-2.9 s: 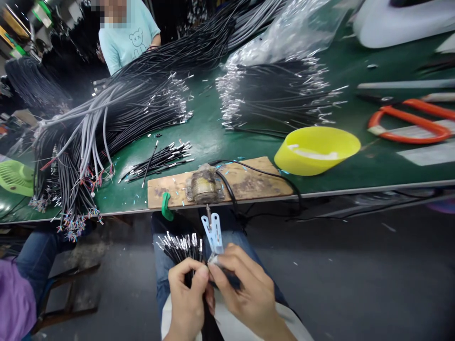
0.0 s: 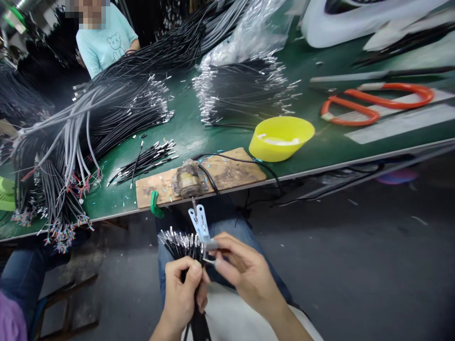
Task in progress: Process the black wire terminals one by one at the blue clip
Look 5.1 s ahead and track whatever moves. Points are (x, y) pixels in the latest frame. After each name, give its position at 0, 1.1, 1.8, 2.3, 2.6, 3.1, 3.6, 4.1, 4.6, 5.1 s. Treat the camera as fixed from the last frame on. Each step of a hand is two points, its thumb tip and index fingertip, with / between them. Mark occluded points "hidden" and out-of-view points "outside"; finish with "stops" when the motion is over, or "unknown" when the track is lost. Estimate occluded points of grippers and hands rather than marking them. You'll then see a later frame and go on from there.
bundle of black wires: (189, 278) (179, 262) (182, 285) (188, 297) (190, 299) (193, 288) (211, 293) (195, 303) (197, 298) (196, 282)
left hand: (197, 260)/(207, 283) (207, 256)/(209, 260) (210, 280)/(210, 279) (199, 281)/(207, 280) (207, 293)/(211, 285) (176, 313)/(180, 284) (208, 297)/(212, 278) (205, 279)/(207, 276) (203, 280)/(208, 283) (207, 282)/(218, 290)
right hand: (207, 253)/(207, 260) (193, 202)/(189, 216) (206, 242)/(208, 260) (201, 334)/(190, 321) (192, 320)/(187, 310) (195, 307)/(198, 318) (221, 306)/(211, 293) outside/(180, 326) (215, 289)/(207, 286) (279, 196)/(271, 190)

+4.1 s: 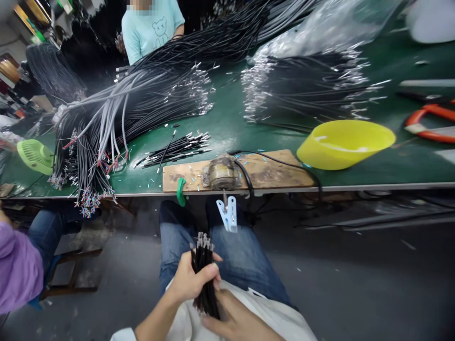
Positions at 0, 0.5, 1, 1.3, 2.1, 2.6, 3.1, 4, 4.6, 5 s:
bundle of black wires: (205, 282) (206, 279) (209, 265) (211, 272) (210, 267) (209, 265) (209, 259) (205, 248) (199, 259) (204, 266)
left hand: (222, 263)/(221, 264) (217, 266)/(219, 271) (223, 266)/(229, 278) (223, 254)/(225, 278) (227, 255)/(217, 252) (227, 254)/(229, 266) (227, 245)/(225, 259) (231, 239)/(224, 245) (221, 250)/(219, 244) (220, 267)/(210, 256)
right hand: (202, 317)/(184, 298) (227, 276)/(218, 272) (336, 196)/(327, 189) (298, 144)/(307, 151) (235, 240)/(234, 257) (237, 238)/(230, 244) (231, 236)/(232, 247) (233, 196)/(217, 207) (230, 223)/(226, 239) (210, 248)/(208, 242)

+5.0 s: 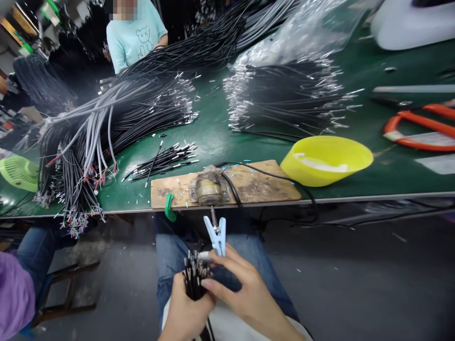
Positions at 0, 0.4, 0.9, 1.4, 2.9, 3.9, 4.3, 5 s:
bundle of black wires: (198, 292) (195, 294) (194, 293) (198, 300) (191, 283) (197, 292) (199, 290) (189, 284)
left hand: (215, 290)/(205, 276) (216, 283)/(214, 286) (206, 275)/(205, 280) (219, 287)/(214, 292) (217, 268)/(213, 270) (212, 273)/(215, 288) (221, 273)/(208, 282) (220, 277)/(213, 276)
right hand: (201, 273)/(199, 265) (216, 258)/(226, 284) (215, 259)/(212, 278) (220, 265)/(220, 276) (227, 220)/(213, 233) (228, 258)/(212, 260) (219, 257)/(223, 274) (220, 213)/(228, 236)

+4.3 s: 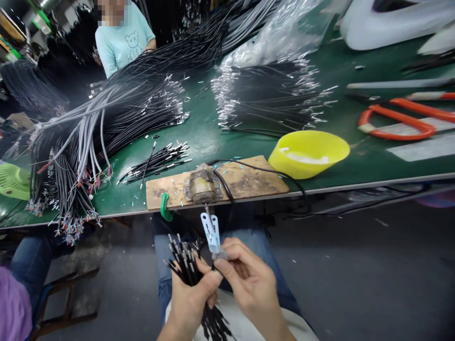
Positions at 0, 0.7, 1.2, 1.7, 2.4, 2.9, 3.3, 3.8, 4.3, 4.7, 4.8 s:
bundle of black wires: (198, 290) (188, 284) (188, 276) (193, 276) (196, 296) (200, 300) (197, 299) (198, 296) (197, 300) (192, 296) (189, 291)
left hand: (218, 271)/(207, 281) (218, 275)/(211, 275) (214, 260)/(208, 267) (217, 256)/(215, 265) (220, 283)/(212, 278) (215, 278)/(209, 277) (209, 271)/(201, 276) (204, 263)/(202, 280) (207, 272)/(209, 285) (203, 269)/(205, 277) (197, 264)/(198, 268)
right hand: (215, 254)/(220, 272) (213, 211)/(223, 233) (221, 209)/(196, 232) (217, 205)/(202, 234) (212, 261)/(209, 255) (206, 266)/(205, 273) (207, 255)/(215, 277) (210, 259)/(208, 271) (211, 269)/(209, 273) (214, 266)/(206, 272) (212, 268)/(202, 273)

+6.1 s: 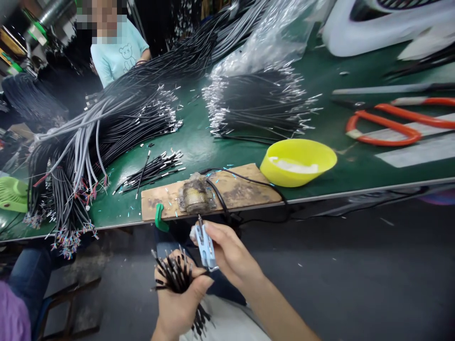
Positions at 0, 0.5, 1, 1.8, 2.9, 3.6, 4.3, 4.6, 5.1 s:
bundle of black wires: (183, 290) (184, 300) (190, 305) (191, 311) (184, 312) (186, 315) (191, 296) (190, 297) (191, 306)
left hand: (208, 272)/(199, 279) (209, 278)/(202, 277) (209, 287)/(204, 303) (197, 279)/(199, 291) (210, 297)/(203, 298) (212, 298)/(205, 299) (214, 274)/(212, 284) (210, 274)/(208, 281) (210, 285)/(207, 280)
right hand: (200, 223)/(197, 239) (211, 238)/(217, 260) (196, 274)/(193, 279) (199, 264)/(206, 284) (209, 284)/(205, 288) (212, 243)/(209, 253) (206, 227)/(191, 242) (212, 226)/(194, 238) (210, 262)/(209, 271)

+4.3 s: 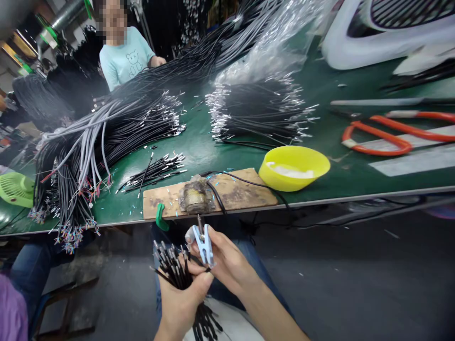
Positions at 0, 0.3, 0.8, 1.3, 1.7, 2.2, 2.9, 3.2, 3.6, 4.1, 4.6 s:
bundle of black wires: (188, 290) (187, 291) (187, 301) (192, 305) (191, 303) (189, 305) (190, 308) (191, 309) (187, 304) (189, 293) (189, 304)
left hand: (210, 270)/(208, 279) (206, 270)/(205, 277) (206, 282)/(204, 278) (209, 295)/(198, 303) (211, 286)/(205, 294) (198, 275)/(192, 281) (200, 281)/(197, 293) (202, 283)/(205, 297) (211, 284)/(205, 289) (208, 271)/(204, 279) (205, 280)/(203, 277)
right hand: (204, 225)/(190, 239) (210, 225)/(193, 236) (207, 259)/(206, 269) (196, 278)/(195, 273) (197, 269)/(201, 284) (204, 265)/(203, 284) (201, 267)/(206, 278) (205, 272)/(210, 287) (210, 250)/(216, 265) (207, 226)/(190, 240) (206, 255)/(203, 265)

